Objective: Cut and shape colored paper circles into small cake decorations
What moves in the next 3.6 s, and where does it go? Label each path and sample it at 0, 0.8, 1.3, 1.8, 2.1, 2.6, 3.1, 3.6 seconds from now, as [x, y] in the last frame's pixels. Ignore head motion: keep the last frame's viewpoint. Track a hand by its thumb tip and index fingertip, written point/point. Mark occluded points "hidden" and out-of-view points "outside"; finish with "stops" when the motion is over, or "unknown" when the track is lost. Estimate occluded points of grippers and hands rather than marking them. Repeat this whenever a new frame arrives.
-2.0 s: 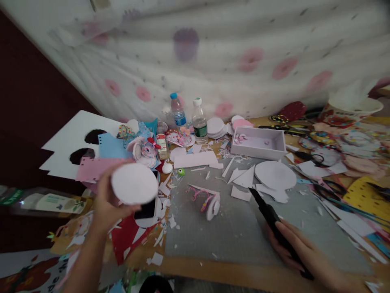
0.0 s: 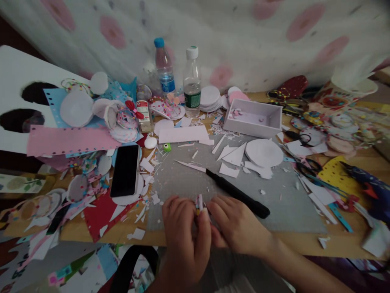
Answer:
white disc decoration with pink ribbons: [200, 206] [206, 212] [208, 219] [206, 198] [210, 201] [204, 204] [206, 202] [209, 213]
left hand: [199, 214]/[205, 221] [199, 200]/[199, 217] [203, 200]/[203, 217] [206, 205]/[204, 215] [214, 217]/[215, 215] [209, 225]/[211, 207] [206, 218]/[213, 221] [200, 214]/[206, 227]
right hand: [209, 221]/[208, 223] [206, 226]/[210, 219] [212, 226]/[212, 223] [211, 213]/[209, 220] [213, 192]/[211, 210] [212, 212]/[207, 204] [212, 206]/[208, 206] [223, 198]/[220, 208]

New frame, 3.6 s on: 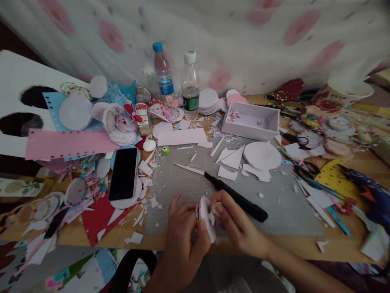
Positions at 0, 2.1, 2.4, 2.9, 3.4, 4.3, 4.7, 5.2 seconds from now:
black utility knife: [237, 198] [237, 198] [230, 195] [236, 195] [241, 243] [249, 251] [236, 238] [227, 226]
white disc decoration with pink ribbons: [206, 218] hidden [190, 207] [195, 207] [196, 213] [202, 218] [194, 214] [186, 206]
right hand: [221, 203]/[217, 212] [192, 225]/[182, 207] [230, 201]/[232, 191] [236, 201]/[233, 192] [238, 249]/[222, 220] [248, 258]/[227, 235] [235, 245]/[218, 220] [224, 229]/[208, 208]

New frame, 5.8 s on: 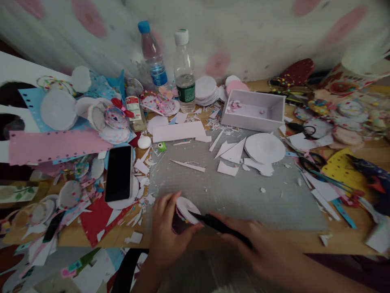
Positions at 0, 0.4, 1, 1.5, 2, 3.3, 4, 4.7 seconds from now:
black utility knife: [225, 230] [225, 223] [219, 216] [265, 206] [254, 194] [242, 186] [235, 245] [235, 251]
white disc decoration with pink ribbons: [187, 211] [185, 208] [182, 203] [153, 201] [214, 233] [190, 203] [193, 215] [193, 222]
left hand: [196, 219]/[182, 194] [195, 215]/[181, 191] [187, 209]/[178, 189] [163, 206]/[150, 187] [223, 260]/[217, 200] [193, 209]/[189, 186] [204, 233]/[186, 196] [202, 237]/[188, 208]
right hand: [226, 236]/[210, 214] [225, 227]/[209, 207] [216, 218]/[201, 202] [266, 216]/[250, 194] [228, 234]/[228, 221] [241, 189]/[240, 179] [230, 245]/[222, 244] [230, 249]/[225, 253]

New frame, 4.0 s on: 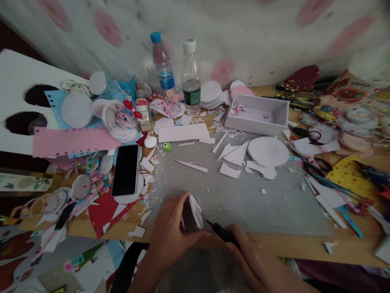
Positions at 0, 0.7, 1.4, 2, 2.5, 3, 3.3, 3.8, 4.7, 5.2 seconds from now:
black utility knife: [235, 243] [234, 247] [239, 254] [239, 256] [246, 250] [245, 247] [233, 239] [224, 230] [241, 188] [242, 189]
white disc decoration with pink ribbons: [194, 212] [195, 219] [198, 224] [201, 225] [204, 224] [204, 225] [198, 221] [191, 217] [193, 211] [179, 210]
left hand: [205, 230]/[189, 193] [203, 234]/[189, 204] [205, 238]/[192, 217] [203, 236]/[197, 219] [208, 233]/[206, 220] [208, 234]/[205, 220] [203, 231]/[194, 214] [195, 225]/[182, 205] [193, 223]/[187, 192] [179, 215]/[180, 188]
right hand: [229, 243]/[221, 242] [230, 246]/[224, 250] [236, 259]/[229, 260] [241, 265]/[234, 268] [249, 258]/[235, 252] [241, 252]/[238, 260] [230, 245]/[230, 250] [220, 232]/[218, 234] [224, 201]/[222, 192] [224, 206]/[219, 215]

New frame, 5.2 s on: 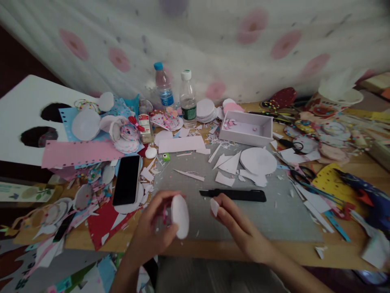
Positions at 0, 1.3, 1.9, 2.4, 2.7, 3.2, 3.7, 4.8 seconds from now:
black utility knife: [234, 195] [234, 195] [233, 194] [239, 198] [228, 204] [231, 199] [226, 217] [220, 222]
white disc decoration with pink ribbons: [179, 216] [156, 192] stops
small white foam piece: [214, 208] [214, 219] [204, 212] [206, 211] [213, 210] [210, 212] [201, 199] [202, 197]
left hand: [178, 218]/[179, 194] [211, 226]/[212, 237] [202, 217]/[202, 231] [202, 211]/[205, 214] [213, 212]/[217, 215] [208, 215]/[208, 209] [198, 204]/[199, 200] [197, 203]/[203, 201]
right hand: [218, 210]/[215, 219] [217, 220]/[212, 233] [225, 209]/[222, 202] [239, 199]/[233, 205] [216, 208]/[216, 204] [216, 206]/[220, 203] [227, 226]/[223, 220] [230, 235]/[220, 230]

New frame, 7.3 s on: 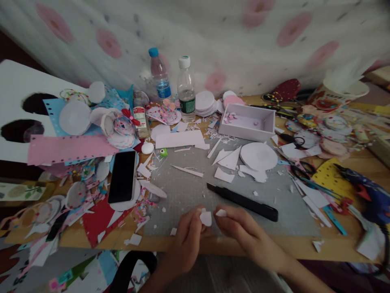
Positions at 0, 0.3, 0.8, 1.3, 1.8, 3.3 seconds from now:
small white foam piece: [206, 217] [200, 209] [207, 211] [210, 219] [212, 216] [210, 215]
left hand: [198, 213]/[204, 220] [200, 201]/[199, 222] [206, 216]/[213, 221] [203, 221]/[210, 213] [208, 223]/[214, 224] [203, 225]/[206, 226]
right hand: [219, 218]/[224, 235] [218, 218]/[210, 212] [214, 220]/[213, 233] [212, 218]/[217, 235] [215, 219]/[220, 239] [212, 217]/[215, 229]

